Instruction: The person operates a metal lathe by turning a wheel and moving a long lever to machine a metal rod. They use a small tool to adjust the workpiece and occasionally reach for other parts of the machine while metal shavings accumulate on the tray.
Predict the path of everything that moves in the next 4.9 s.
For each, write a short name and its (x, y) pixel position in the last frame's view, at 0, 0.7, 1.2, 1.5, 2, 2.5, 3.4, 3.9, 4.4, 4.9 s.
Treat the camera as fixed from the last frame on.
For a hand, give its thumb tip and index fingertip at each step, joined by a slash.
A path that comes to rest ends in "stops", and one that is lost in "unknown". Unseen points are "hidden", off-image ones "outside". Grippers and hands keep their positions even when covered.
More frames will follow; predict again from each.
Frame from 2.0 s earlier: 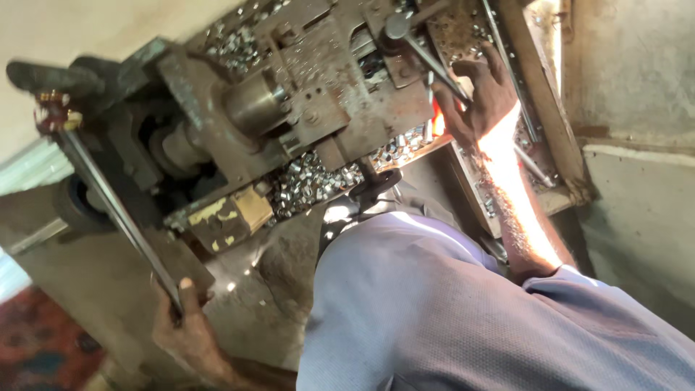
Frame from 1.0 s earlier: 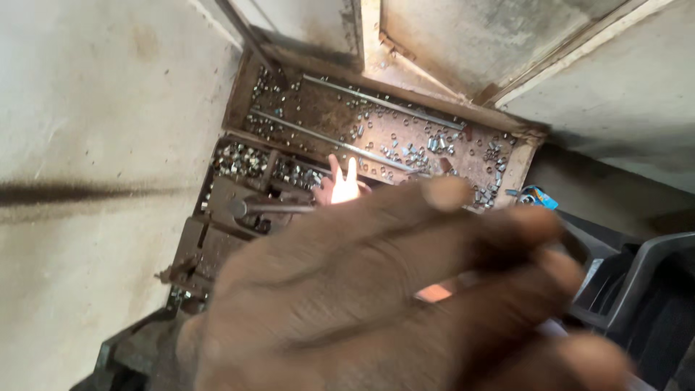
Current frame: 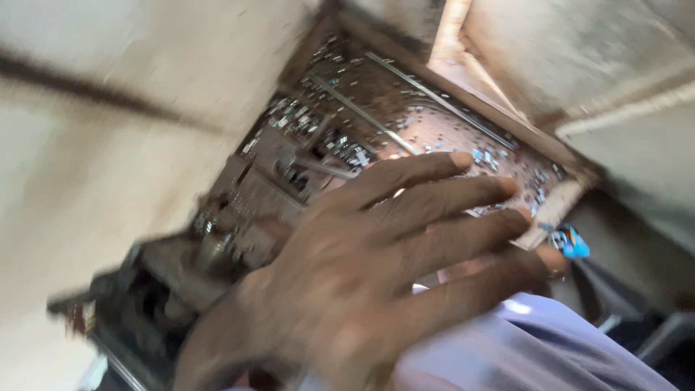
long steel lever with red garland: (122, 369) (147, 388) outside outside outside outside stops
round metal handwheel: (337, 267) (337, 267) (334, 270) (330, 270) (315, 274) (321, 272) (323, 273) (314, 275) (316, 275) (326, 271)
steel lever with round hub: (331, 172) (356, 176) (383, 164) stops
left hand: (516, 350)/(549, 244) outside outside outside outside outside outside outside stops
right hand: (365, 193)/(384, 190) (324, 198)/(321, 192) (349, 269)/(351, 257) (328, 278)/(330, 268) (303, 282)/(309, 269) (337, 279)/(345, 282) (327, 288)/(337, 291) (334, 244)/(352, 272) (332, 237)/(352, 267) (324, 272)/(337, 271)

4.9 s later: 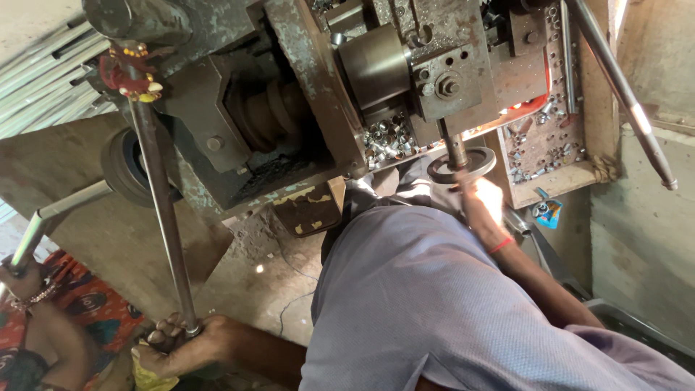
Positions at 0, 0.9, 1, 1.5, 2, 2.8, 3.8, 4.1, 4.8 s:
left hand: (133, 354)/(150, 344) (152, 362)/(148, 341) (133, 361)/(135, 344) (130, 353)/(135, 344) (126, 352)/(139, 342) (142, 351)/(137, 343) (127, 356)/(144, 347) (128, 361)/(134, 347) (123, 354)/(135, 344)
right hand: (455, 163)/(448, 165) (457, 176)/(449, 166) (452, 186)/(444, 180) (452, 175)/(444, 182) (504, 133)/(482, 169) (435, 192)/(431, 195) (457, 184)/(442, 183) (436, 184)/(438, 190) (504, 133)/(479, 173)

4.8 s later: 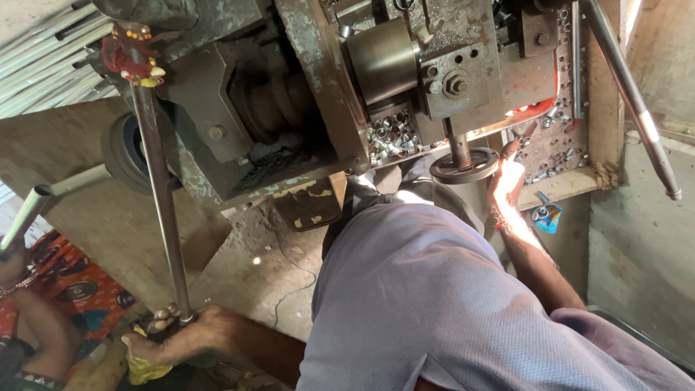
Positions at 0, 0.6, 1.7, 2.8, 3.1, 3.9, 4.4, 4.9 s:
left hand: (128, 343)/(139, 333) (122, 336)/(128, 326) (114, 339)/(129, 331) (117, 337)/(130, 328) (148, 335)/(131, 333) (118, 339)/(132, 331) stops
right hand: (519, 134)/(491, 173) (463, 169)/(458, 176) (461, 160)/(451, 185) (469, 164)/(456, 163) (433, 177)/(426, 172) (436, 170)/(435, 178) (499, 132)/(480, 168) (427, 169)/(426, 171)

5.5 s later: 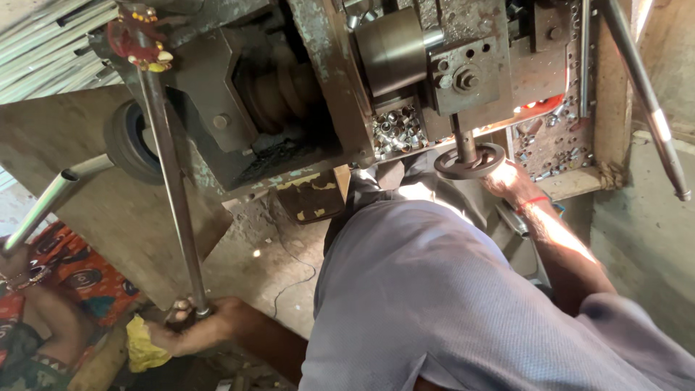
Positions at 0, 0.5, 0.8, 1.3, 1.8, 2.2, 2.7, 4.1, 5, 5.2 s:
left hand: (148, 337)/(154, 322) (126, 335)/(139, 327) (124, 336)/(137, 328) (127, 332)/(144, 323) (135, 331)/(141, 320) (150, 338)/(151, 322) (132, 335)/(134, 325) (128, 334)/(140, 324) stops
right hand: (457, 165)/(454, 156) (458, 161)/(459, 168) (508, 147)/(490, 173) (514, 138)/(502, 163) (480, 164)/(466, 162) (457, 163)/(448, 148) (455, 173)/(454, 164) (475, 179)/(465, 181) (441, 182)/(444, 170) (498, 155)/(476, 186)

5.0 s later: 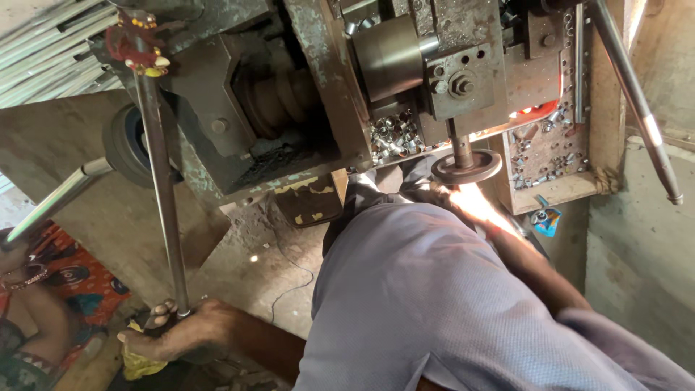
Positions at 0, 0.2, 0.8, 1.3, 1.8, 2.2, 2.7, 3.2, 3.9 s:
left hand: (125, 338)/(138, 329) (126, 337)/(141, 327) (127, 336)/(142, 327) (129, 338)/(130, 326) (148, 341)/(139, 329) (126, 335)/(142, 327) (126, 336)/(139, 328) (129, 338)/(139, 328) (145, 336)/(156, 326)
right hand: (438, 186)/(441, 174) (494, 159)/(472, 189) (525, 137)/(495, 170) (476, 165)/(469, 158) (457, 166)/(453, 163) (473, 168)/(463, 161) (525, 138)/(496, 174) (494, 150)/(481, 182) (455, 177)/(442, 168)

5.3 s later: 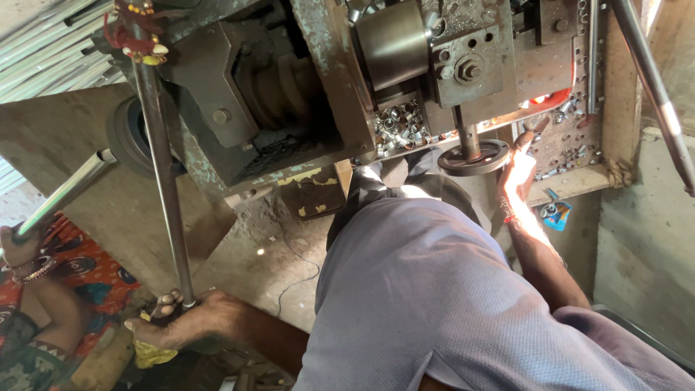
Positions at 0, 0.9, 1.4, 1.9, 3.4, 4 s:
left hand: (130, 326)/(142, 316) (148, 325)/(167, 318) (130, 329)/(144, 320) stops
right hand: (534, 126)/(502, 163) (459, 157)/(452, 151) (481, 158)/(473, 156) (535, 130)/(500, 165) (450, 176)/(442, 172) (506, 150)/(487, 166)

